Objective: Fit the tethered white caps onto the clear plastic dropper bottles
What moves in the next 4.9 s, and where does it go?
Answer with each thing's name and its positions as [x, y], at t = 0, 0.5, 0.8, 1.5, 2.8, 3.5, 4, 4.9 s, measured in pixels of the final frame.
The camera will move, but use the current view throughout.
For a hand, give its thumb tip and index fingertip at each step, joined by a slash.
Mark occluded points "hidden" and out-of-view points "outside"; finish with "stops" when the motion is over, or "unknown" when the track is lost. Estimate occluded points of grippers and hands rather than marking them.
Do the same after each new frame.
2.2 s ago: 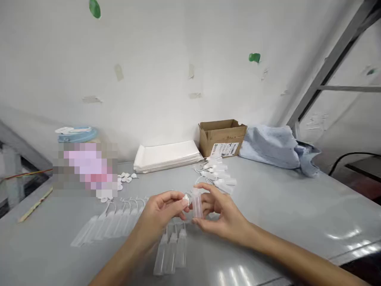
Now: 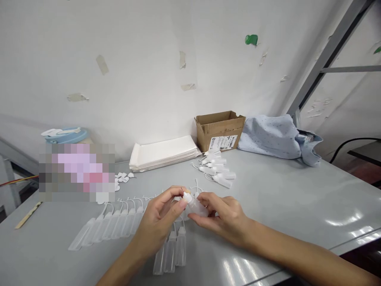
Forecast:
clear plastic dropper bottle: [198, 207] [199, 206] [197, 206] [197, 206] [197, 204] [199, 196] [200, 205] [199, 204]
white needle-tip cap: [188, 198] [187, 198] [187, 197] [184, 200] [185, 204] [188, 205] [188, 207] [187, 203]
left hand: [187, 198]/[191, 198] [188, 197]/[192, 196] [186, 196]/[190, 196] [185, 199]/[184, 201] [188, 205]/[190, 211] [190, 207]/[190, 216] [186, 203]/[192, 221] [190, 202]/[193, 231]
right hand: [194, 216]/[199, 204] [193, 214]/[198, 205] [193, 213]/[199, 204] [195, 211]/[199, 203] [200, 205]/[197, 201] [200, 203]/[209, 168] [198, 211]/[191, 201] [196, 209]/[192, 199]

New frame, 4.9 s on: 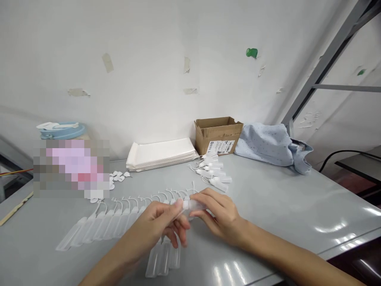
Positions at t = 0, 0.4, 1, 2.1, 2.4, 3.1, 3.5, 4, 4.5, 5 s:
clear plastic dropper bottle: [196, 206] [196, 206] [195, 215] [218, 179] hidden hidden hidden hidden hidden hidden
white needle-tip cap: [185, 205] [184, 207] [185, 216] [208, 175] hidden hidden hidden hidden hidden hidden
clear plastic dropper bottle: hidden hidden hidden [204, 207] [204, 207] [204, 207] [204, 207] [206, 200] [190, 201] [190, 204]
white needle-tip cap: hidden hidden hidden hidden hidden hidden hidden [153, 186] [178, 190] [178, 198]
left hand: [188, 204]/[189, 233] [172, 197]/[169, 230] [188, 212]/[183, 240] [153, 182]/[154, 178] [164, 189]/[167, 189] [129, 178]/[127, 176] [125, 183]/[129, 181] [156, 186]/[152, 184] [180, 190]/[176, 184] [181, 199]/[181, 196]
right hand: [193, 211]/[189, 201] [194, 210]/[189, 200] [194, 223]/[187, 218] [209, 174]/[207, 175] [199, 194]/[200, 201] [206, 188]/[207, 193] [212, 235]/[195, 195] [207, 215]/[199, 192] [194, 214]/[181, 187] [209, 212]/[182, 191]

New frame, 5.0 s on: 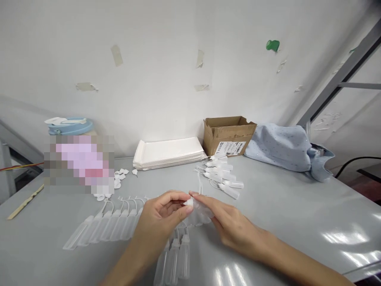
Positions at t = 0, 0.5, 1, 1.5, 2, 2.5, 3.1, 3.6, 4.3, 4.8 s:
clear plastic dropper bottle: [202, 210] [201, 213] [206, 214] [210, 215] [205, 218] [206, 217] [208, 212] [210, 220] [212, 215] [213, 214]
white needle-tip cap: [189, 203] [191, 210] [192, 209] [196, 211] [195, 217] [194, 217] [195, 216] [198, 220] [196, 213] [198, 214]
left hand: [193, 205]/[192, 201] [189, 212]/[190, 208] [192, 212]/[194, 208] [193, 216]/[199, 211] [198, 215]/[196, 227] [200, 217]/[195, 231] [197, 217]/[194, 229] [190, 226]/[196, 230] [199, 217]/[192, 229] [197, 218]/[200, 224]
right hand: [220, 219]/[194, 196] [225, 226]/[190, 205] [214, 222]/[190, 203] [213, 227]/[191, 208] [202, 229]/[190, 209] [201, 227]/[197, 210] [201, 219]/[201, 212] [204, 220]/[200, 227] [202, 217]/[200, 223] [204, 219]/[198, 218]

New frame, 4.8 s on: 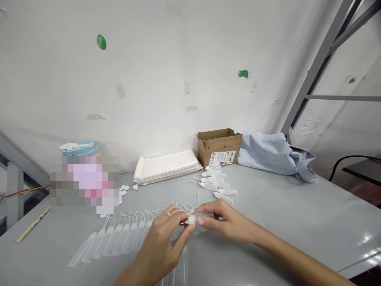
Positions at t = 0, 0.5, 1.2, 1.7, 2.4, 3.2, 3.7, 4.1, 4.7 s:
clear plastic dropper bottle: [204, 218] [205, 221] [225, 173] [222, 178] [221, 183] [221, 185] hidden hidden hidden
white needle-tip cap: [192, 220] [194, 222] [216, 170] [213, 174] [213, 180] [213, 181] hidden hidden hidden
white needle-tip cap: [135, 188] [135, 188] [135, 188] [135, 188] [137, 196] [136, 198] [147, 197] [168, 201] [179, 205]
left hand: [191, 224]/[193, 229] [194, 224]/[197, 233] [136, 190]/[137, 188] [135, 192]/[134, 185] [141, 197]/[141, 191] [138, 197]/[138, 196] [155, 193]/[157, 188] [170, 198]/[173, 192] [182, 202]/[186, 197]
right hand: [197, 223]/[192, 224] [197, 224]/[189, 229] [220, 174]/[219, 171] [217, 175]/[216, 175] [214, 181]/[214, 179] [215, 181]/[212, 179] [202, 255]/[191, 209] [200, 234]/[196, 209] [199, 233]/[190, 203]

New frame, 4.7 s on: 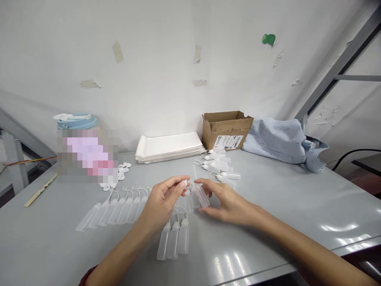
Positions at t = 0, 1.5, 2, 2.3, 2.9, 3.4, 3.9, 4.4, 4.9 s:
clear plastic dropper bottle: [202, 196] [203, 191] [205, 193] [207, 191] [208, 195] [209, 201] [210, 201] [210, 204] [209, 205]
white needle-tip cap: [185, 184] [190, 190] [194, 191] [194, 190] [198, 195] [202, 202] [205, 203] stops
left hand: [186, 181]/[190, 177] [192, 187]/[190, 189] [194, 194]/[193, 188] [195, 192]/[195, 188] [199, 199]/[202, 196] [199, 204]/[209, 202] [202, 207]/[212, 201] [202, 206]/[208, 206] [205, 202]/[206, 207]
right hand: [201, 210]/[194, 183] [212, 193]/[194, 182] [203, 199]/[196, 188] [207, 195]/[198, 187] [204, 198]/[199, 190] [200, 213]/[199, 198] [209, 191]/[202, 198] [207, 194]/[201, 201] [207, 196]/[200, 201]

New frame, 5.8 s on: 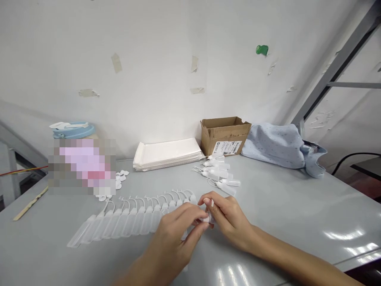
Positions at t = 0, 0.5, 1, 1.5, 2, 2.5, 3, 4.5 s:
clear plastic dropper bottle: [211, 218] [213, 222] [208, 222] [206, 217] [227, 163] hidden hidden hidden
white needle-tip cap: [206, 218] [206, 221] [203, 221] [198, 215] [220, 162] hidden hidden hidden
white needle-tip cap: hidden hidden hidden hidden hidden [118, 186] [129, 187] [190, 212]
left hand: [202, 220]/[209, 220] [203, 226]/[209, 229] [204, 222]/[202, 236] [202, 215]/[201, 227] [121, 184]/[120, 176] [119, 186]/[120, 186] [130, 186]/[133, 184] [198, 217]/[191, 211]
right hand: [207, 201]/[200, 209] [201, 202]/[198, 219] [201, 209]/[196, 219] [199, 206]/[193, 207] [224, 158]/[223, 156] [198, 213]/[194, 194] [195, 224]/[190, 198] [207, 224]/[189, 206]

